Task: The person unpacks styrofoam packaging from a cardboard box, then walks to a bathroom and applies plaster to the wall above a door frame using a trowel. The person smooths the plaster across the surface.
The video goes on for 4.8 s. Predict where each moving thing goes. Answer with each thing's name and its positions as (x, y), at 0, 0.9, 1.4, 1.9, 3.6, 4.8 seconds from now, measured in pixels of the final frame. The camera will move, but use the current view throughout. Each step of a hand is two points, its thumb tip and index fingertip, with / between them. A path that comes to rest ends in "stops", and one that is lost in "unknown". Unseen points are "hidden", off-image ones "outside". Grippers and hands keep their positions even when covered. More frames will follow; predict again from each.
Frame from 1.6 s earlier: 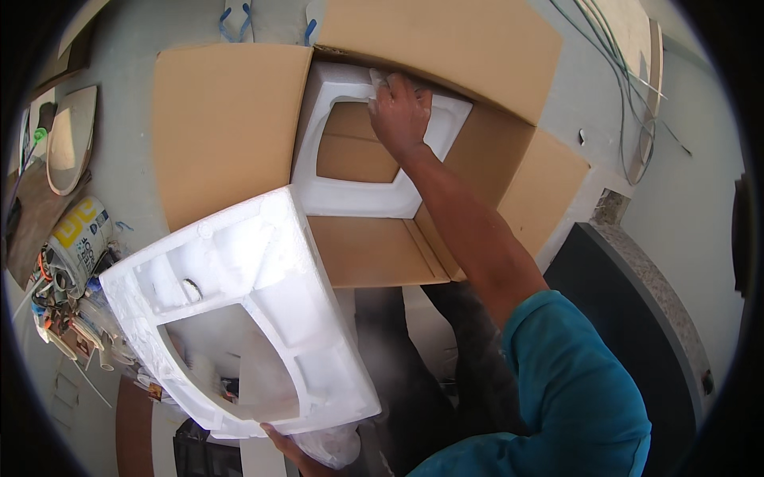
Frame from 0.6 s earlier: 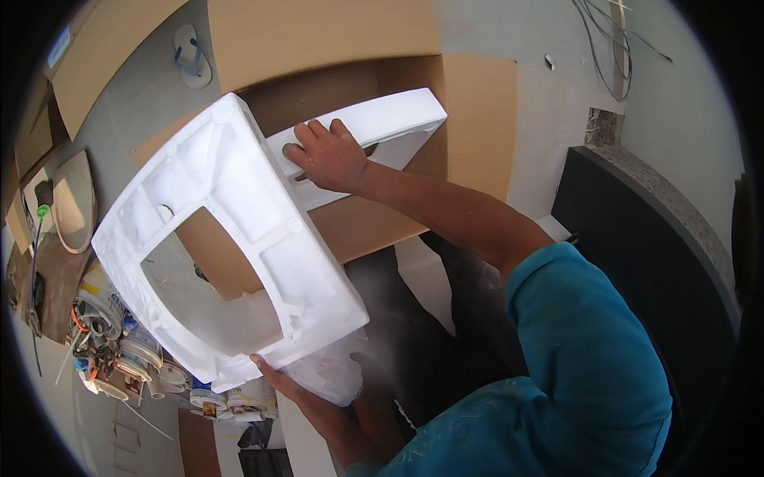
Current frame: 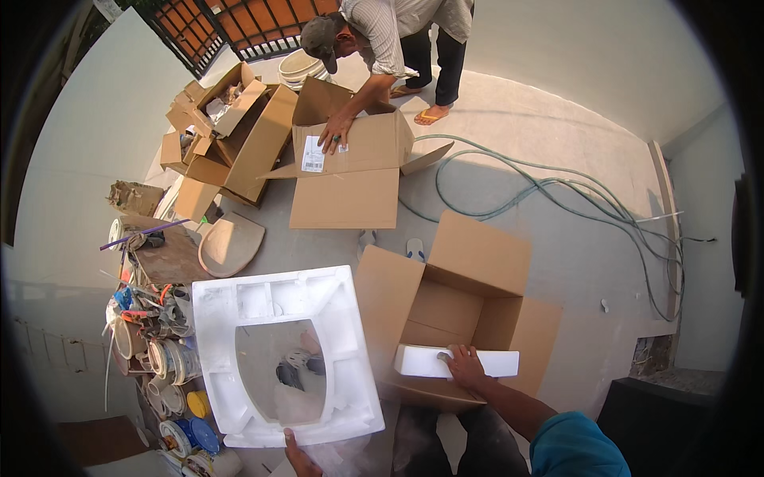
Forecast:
ribbed white styrofoam frame: (284, 360) (268, 384) (284, 359) (312, 332) (303, 299) (203, 377)
thick smooth white styrofoam frame: (457, 363) (463, 367) (528, 327) (646, 266) (625, 363) (497, 356)
white plastic bag: (334, 459) (341, 476) (342, 460) (360, 448) (379, 428) (343, 465)
left hand: (287, 431)/(301, 419) (279, 449)/(293, 439) (291, 436)/(296, 429) (319, 417)/(315, 404) (330, 393)/(338, 377) (269, 452)/(269, 434)
right hand: (448, 376)/(449, 357) (448, 380)/(446, 351) (566, 331)/(598, 287) unknown

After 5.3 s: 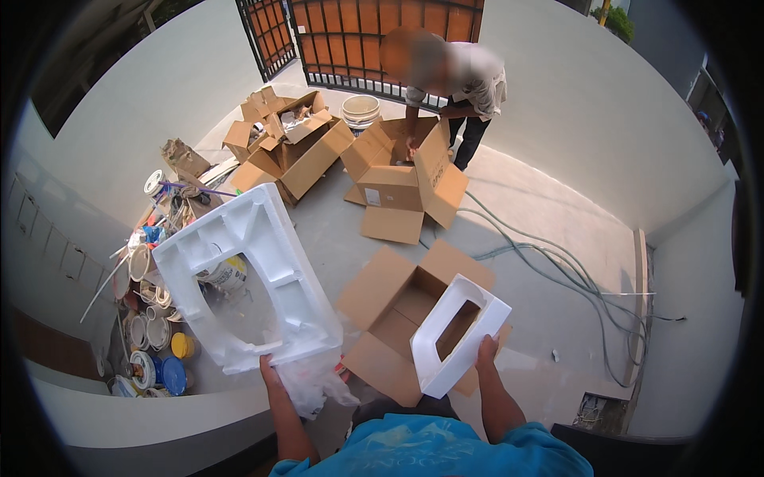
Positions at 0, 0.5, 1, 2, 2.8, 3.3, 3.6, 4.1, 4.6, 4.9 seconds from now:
ribbed white styrofoam frame: (245, 287) (248, 287) (244, 290) (242, 296) (253, 295) (243, 310) (250, 309) (405, 317) (421, 332) (415, 332)
thick smooth white styrofoam frame: (460, 334) (464, 328) (452, 328) (460, 324) (465, 295) (434, 323) (417, 332) (406, 343) stops
white plastic bag: (315, 382) (314, 381) (317, 383) (316, 388) (307, 391) (305, 401) (295, 405) (368, 372) (381, 347) (355, 330)
left hand: (268, 352)/(273, 344) (271, 352)/(277, 343) (270, 355)/(276, 345) (269, 360)/(276, 350) (270, 363)/(276, 360) (263, 374)/(267, 369) (262, 371)/(267, 370) (378, 333)/(360, 346) (368, 316)/(370, 326) (328, 307)/(331, 308)
right hand: (484, 338)/(490, 329) (490, 332)/(494, 323) (473, 329)/(480, 324) (487, 320)/(491, 316) (462, 316)/(487, 296) (414, 333)/(428, 303) (398, 333)/(413, 311) (431, 352)/(441, 350) (459, 353)/(456, 359) (466, 333)/(459, 345)

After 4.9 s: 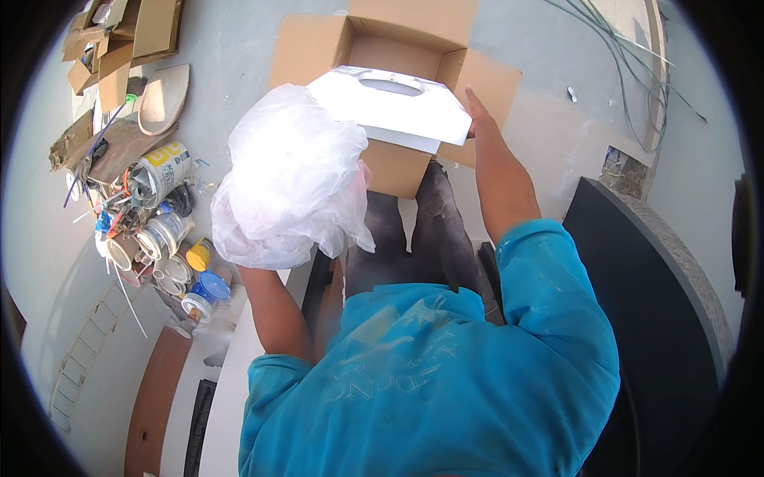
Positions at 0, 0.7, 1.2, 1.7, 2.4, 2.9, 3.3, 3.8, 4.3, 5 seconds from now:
ribbed white styrofoam frame: (384, 103) (391, 59) stops
white plastic bag: (292, 179) (353, 119) (436, 84) (398, 101) (369, 83) (381, 76) stops
open cardboard box: (396, 86) (396, 86) (396, 86) (396, 86) (389, 83) (391, 85) (394, 85) (360, 82) (342, 85) (325, 75)
left hand: (236, 187)/(245, 174) (329, 110)/(330, 93) (243, 144)/(274, 134) (369, 119)/(372, 118) (381, 158)/(363, 171) (389, 144)/(360, 162) (386, 134)/(365, 137) (330, 122)/(315, 123) (312, 115)/(293, 124) (361, 227)/(357, 224)
right hand: (457, 93)/(453, 107) (357, 144)/(372, 82) (517, 73)/(506, 69) (425, 104)/(442, 86) (417, 94)/(427, 77) (460, 121)/(471, 129) (453, 118)/(465, 122) (406, 122)/(422, 111) (397, 130)/(415, 111) (418, 131)/(419, 118)

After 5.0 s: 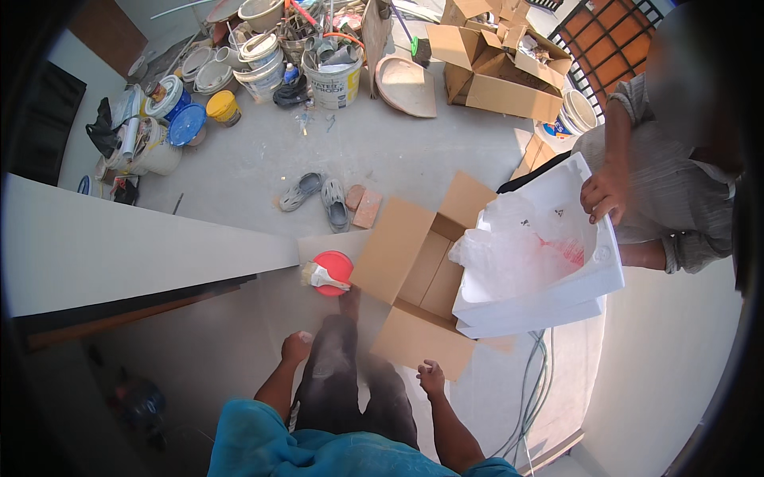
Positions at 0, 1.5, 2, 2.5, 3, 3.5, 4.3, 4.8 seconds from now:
left hand: (310, 341)/(308, 334) (245, 426)/(246, 419) (242, 435)/(238, 424) (232, 446)/(224, 437) (226, 443)/(220, 435) (231, 448)/(222, 437) (241, 445)/(235, 436) (262, 456)/(253, 448)
right hand: (419, 367)/(426, 362) (372, 368)/(379, 357) (382, 353)/(389, 346) (355, 344)/(361, 336) (375, 347)/(379, 343) (366, 345)/(371, 339) (379, 341)/(381, 338) (366, 335)/(370, 330)

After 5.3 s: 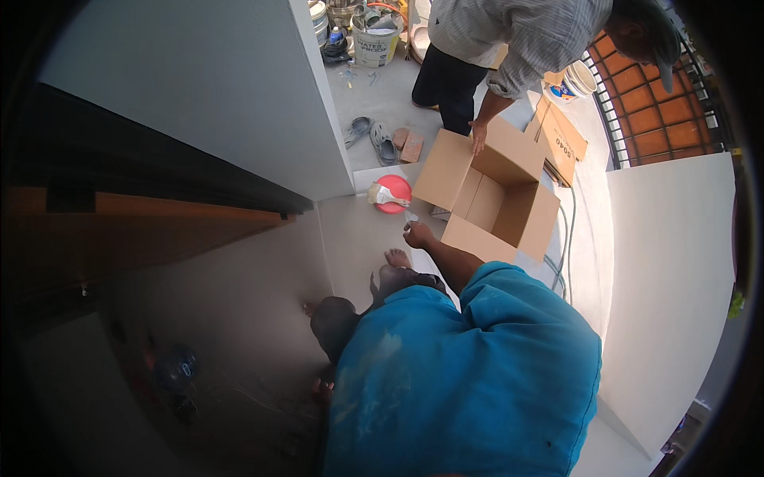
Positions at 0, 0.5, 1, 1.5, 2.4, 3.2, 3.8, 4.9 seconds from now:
left hand: (326, 382)/(321, 378) (236, 379)/(233, 372) (223, 340)/(226, 337) (216, 307)/(219, 307) (200, 365)/(206, 363) (227, 382)/(229, 385) (164, 393)/(166, 391) (127, 364)/(130, 363)
right hand: (404, 236)/(405, 231) (365, 282)/(360, 271) (352, 292)/(350, 289) (307, 249)/(305, 242) (274, 301)/(274, 297) (154, 293)/(156, 299) (131, 285)/(134, 283) (95, 342)/(97, 340)

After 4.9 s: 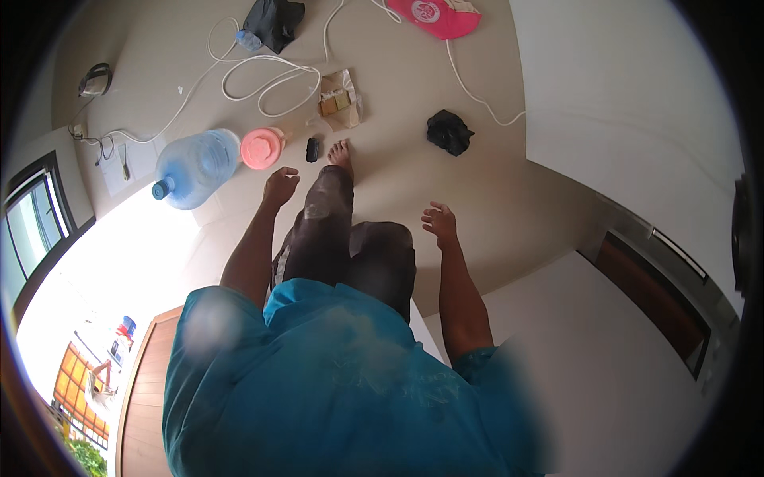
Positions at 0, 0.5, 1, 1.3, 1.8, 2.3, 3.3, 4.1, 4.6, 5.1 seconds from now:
brown paper food packet with clear plastic: (338, 100) (338, 100) (343, 100) (347, 95) (352, 92) (338, 81) (321, 64) (350, 9) outside (328, 1)
left hand: (297, 180)/(295, 175) (316, 123)/(305, 123) (323, 105)/(328, 108) (331, 96)/(337, 97) (346, 94)/(342, 94) (349, 87)/(347, 87) (293, 74)/(304, 64) (327, 2)/(348, 1) outside (315, 7)/(316, 5)
right hand: (429, 209)/(430, 203) (373, 116)/(379, 108) (357, 104)/(360, 101) (355, 99)/(357, 97) (359, 93)/(360, 94) (360, 84)/(358, 81) (335, 23)/(329, 17) outside outside (333, 14)/outside

